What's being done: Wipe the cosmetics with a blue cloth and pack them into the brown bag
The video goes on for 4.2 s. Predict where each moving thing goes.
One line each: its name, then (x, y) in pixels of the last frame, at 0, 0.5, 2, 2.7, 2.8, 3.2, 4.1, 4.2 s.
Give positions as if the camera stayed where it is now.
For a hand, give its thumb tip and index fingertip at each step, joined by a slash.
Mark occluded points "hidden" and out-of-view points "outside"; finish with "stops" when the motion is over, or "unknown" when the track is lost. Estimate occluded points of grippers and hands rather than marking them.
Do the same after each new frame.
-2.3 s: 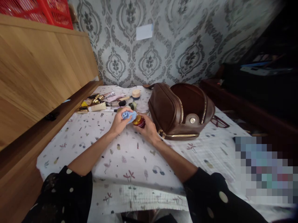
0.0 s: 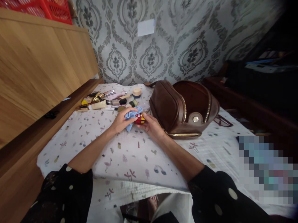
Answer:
blue cloth: (131, 117) (136, 119) (134, 113) (129, 121) (128, 119) (130, 119) (132, 128) (132, 128)
red jar with gold lid: (140, 119) (142, 119) (138, 122) (141, 116) (139, 116) (140, 115) (144, 111) (146, 110)
left hand: (138, 117)/(138, 112) (137, 120)/(141, 121) (131, 116)/(135, 116) (133, 116)/(134, 114) (132, 113)/(132, 111) (136, 114)/(136, 108) (142, 114)/(136, 121) (141, 113)/(136, 121)
right hand: (141, 112)/(140, 115) (143, 111)/(142, 116) (139, 113)/(139, 119) (144, 111)/(143, 115) (143, 112)/(142, 114) (142, 115)/(142, 111) (141, 116)/(144, 103) (142, 115)/(146, 100)

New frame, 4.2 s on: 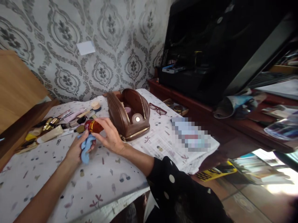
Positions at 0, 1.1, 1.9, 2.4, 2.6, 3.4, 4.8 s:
blue cloth: (87, 148) (132, 139) (132, 140) (132, 141) (132, 140) (132, 148) (103, 118)
red jar with gold lid: (94, 126) (132, 102) hidden hidden hidden hidden hidden
left hand: (90, 131)/(92, 138) (133, 139)/(137, 125) (131, 141)/(137, 128) (131, 141)/(137, 128) (131, 141)/(137, 128) (131, 143)/(138, 130) (102, 119)/(104, 114)
right hand: (91, 133)/(91, 117) (130, 106)/(128, 97) (131, 117)/(125, 114) (128, 115)/(127, 112) (129, 109)/(126, 107) (161, 131)/(141, 126) (106, 139)/(99, 137)

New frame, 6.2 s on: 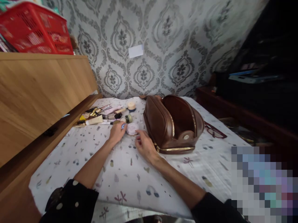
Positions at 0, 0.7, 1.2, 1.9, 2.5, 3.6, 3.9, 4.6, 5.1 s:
blue cloth: (123, 126) (123, 127) (123, 128) (126, 128) (121, 127) (129, 125) (128, 128) (129, 128) (132, 131)
round pale pink powder compact: (132, 129) (131, 128) (131, 128) (132, 134) (129, 139) (130, 135) (133, 134) (133, 134) (133, 131)
left hand: (125, 125)/(124, 128) (123, 125)/(126, 125) (124, 126)/(127, 126) (129, 128)/(132, 126) (129, 124)/(130, 126) (128, 123)/(130, 127) (135, 130)/(133, 125) (136, 129)/(136, 123) (138, 133)/(137, 123)
right hand: (135, 141)/(132, 132) (133, 142)/(131, 133) (133, 142)/(132, 133) (132, 141)/(134, 129) (130, 148)/(130, 129) (132, 143)/(132, 138) (134, 141)/(134, 137) (133, 143)/(133, 136) (134, 140)/(136, 127)

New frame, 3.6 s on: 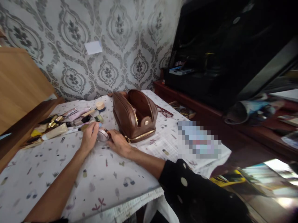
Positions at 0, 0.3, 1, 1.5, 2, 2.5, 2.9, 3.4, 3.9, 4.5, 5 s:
blue cloth: (99, 125) (99, 128) (100, 128) (103, 130) (99, 128) (101, 129) (108, 132) (105, 130) (102, 128) (107, 130) (105, 125)
round pale pink powder compact: (103, 136) (106, 134) (107, 133) (106, 130) (105, 133) (107, 133) (107, 133) (108, 133) (107, 132) (111, 135) (108, 133)
left hand: (97, 123)/(102, 127) (106, 129)/(105, 124) (107, 128)/(107, 122) (110, 131)/(107, 122) (107, 129)/(102, 120) (108, 129)/(106, 121) (109, 131)/(113, 127) (109, 131)/(108, 120) (109, 129)/(105, 120) (108, 130)/(111, 123) (104, 126)/(107, 120)
right hand: (107, 142)/(106, 138) (108, 140)/(107, 136) (108, 142)/(107, 136) (108, 139)/(108, 125) (107, 142)/(105, 132) (108, 141)/(106, 135) (108, 141)/(106, 135) (109, 139)/(106, 133) (108, 141)/(107, 128) (109, 140)/(108, 136) (106, 139)/(105, 132)

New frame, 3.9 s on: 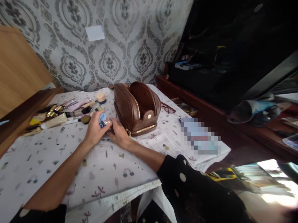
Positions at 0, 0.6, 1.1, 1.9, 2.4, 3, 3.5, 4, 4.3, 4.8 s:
blue cloth: (102, 120) (108, 121) (105, 117) (109, 123) (102, 118) (104, 118) (107, 121) (98, 130) (102, 127) (98, 128)
left hand: (109, 122)/(106, 112) (108, 122)/(112, 115) (104, 118)/(108, 112) (110, 124)/(115, 118) (99, 116)/(103, 109) (103, 116)/(107, 113) (105, 122)/(109, 120) (101, 128)/(98, 128) (105, 126)/(103, 125) (100, 113)/(106, 118)
right hand: (108, 133)/(107, 120) (109, 132)/(109, 128) (106, 131)/(106, 124) (108, 130)/(108, 128) (107, 131)/(105, 124) (105, 134)/(108, 118) (106, 133)/(110, 117) (106, 134)/(108, 117) (106, 134)/(109, 117) (101, 134)/(107, 116)

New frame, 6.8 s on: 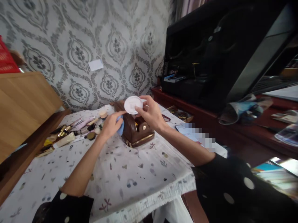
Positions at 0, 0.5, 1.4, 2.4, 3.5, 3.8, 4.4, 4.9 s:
blue cloth: (121, 125) (118, 128) (119, 129) (117, 126) (91, 139) hidden hidden hidden
brown leather bag: (136, 125) (134, 123) (131, 122) stops
left hand: (120, 119)/(127, 114) (117, 123)/(122, 116) (117, 125)/(121, 116) (118, 131)/(118, 119) (86, 137)/(84, 130) (91, 139)/(93, 129) (87, 138)/(86, 127) (92, 140)/(98, 127)
right hand: (135, 107)/(137, 99) (131, 111)/(129, 105) (126, 113)/(129, 110) (108, 137)/(103, 138) (105, 144)/(103, 144) stops

